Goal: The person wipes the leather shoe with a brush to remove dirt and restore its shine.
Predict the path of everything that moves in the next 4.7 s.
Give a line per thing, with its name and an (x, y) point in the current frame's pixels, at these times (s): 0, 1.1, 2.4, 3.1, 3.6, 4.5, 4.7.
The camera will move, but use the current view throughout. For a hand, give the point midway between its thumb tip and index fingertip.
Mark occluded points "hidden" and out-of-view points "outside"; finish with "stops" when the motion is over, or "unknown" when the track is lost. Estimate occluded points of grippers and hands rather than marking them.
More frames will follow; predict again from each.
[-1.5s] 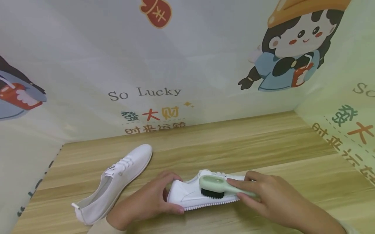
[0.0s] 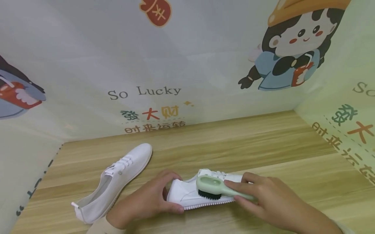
light green shoe brush: (219, 188) (227, 187) (221, 185) (220, 184) (219, 185) (226, 180) (224, 184)
right hand: (221, 185) (230, 182) (225, 182) (223, 182) (220, 184) (228, 178) (226, 183)

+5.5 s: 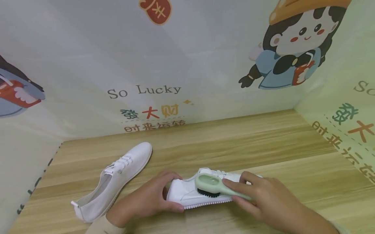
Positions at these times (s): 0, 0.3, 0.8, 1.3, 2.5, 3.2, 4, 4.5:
white leather shoe: (201, 196) (202, 192) (205, 188) (200, 194) (206, 188) (201, 193) (196, 187) (204, 185)
light green shoe brush: (217, 186) (225, 183) (241, 175) (217, 184) (248, 175) (221, 184) (218, 181) (228, 169)
right hand: (220, 184) (228, 181) (241, 173) (219, 183) (247, 173) (223, 181) (220, 181) (228, 168)

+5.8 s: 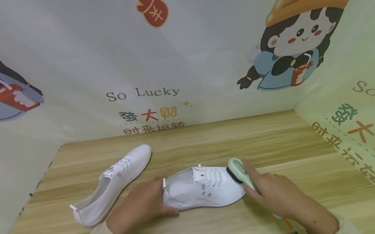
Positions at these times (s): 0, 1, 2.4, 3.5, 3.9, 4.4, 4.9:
light green shoe brush: (243, 174) (237, 181) (234, 177) (238, 174) (238, 181) (233, 180) (235, 176)
right hand: (234, 170) (230, 177) (227, 173) (230, 170) (231, 177) (226, 177) (228, 172)

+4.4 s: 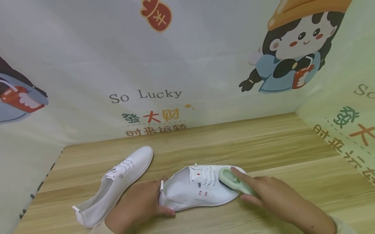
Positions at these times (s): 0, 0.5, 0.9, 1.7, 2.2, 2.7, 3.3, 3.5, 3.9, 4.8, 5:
light green shoe brush: (234, 182) (237, 178) (240, 176) (239, 184) (237, 180) (238, 174) (247, 174) (247, 176) (239, 181) (242, 174) (243, 175)
right hand: (227, 179) (230, 174) (234, 173) (233, 181) (234, 176) (235, 172) (243, 172) (242, 174) (234, 179) (238, 172) (240, 173)

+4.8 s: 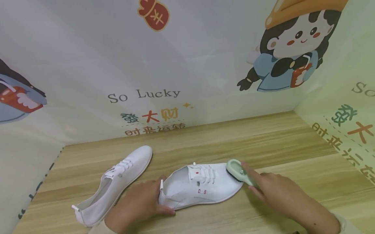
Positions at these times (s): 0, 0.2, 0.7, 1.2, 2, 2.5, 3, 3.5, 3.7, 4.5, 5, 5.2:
white leather shoe: (202, 186) (203, 185) (203, 186) (202, 185) (205, 184) (208, 178) (209, 179) (210, 182) (209, 183) (206, 190) (206, 192) (206, 196)
light green shoe brush: (240, 173) (242, 173) (238, 182) (236, 177) (242, 166) (244, 157) (243, 156) (239, 162) (237, 163) (231, 165) (226, 173) (218, 180)
left hand: (168, 194) (168, 194) (169, 193) (168, 193) (170, 192) (170, 182) (170, 176) (170, 175) (170, 173) (170, 180) stops
right hand: (237, 171) (238, 172) (233, 180) (232, 175) (238, 166) (240, 157) (238, 154) (234, 161) (234, 162) (228, 164) (223, 172) (217, 179)

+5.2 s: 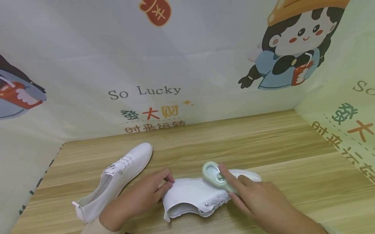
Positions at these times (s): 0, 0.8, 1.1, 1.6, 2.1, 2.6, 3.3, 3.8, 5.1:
white leather shoe: (207, 194) (211, 186) (212, 185) (207, 199) (207, 194) (207, 194) (212, 187) (212, 186) (207, 195)
light green shoe brush: (219, 178) (192, 194) (196, 194) (210, 185) (225, 177) (232, 177) (199, 198) (198, 199) (238, 181)
right hand: (217, 177) (192, 189) (196, 189) (209, 181) (221, 173) (228, 172) (199, 191) (195, 193) (234, 176)

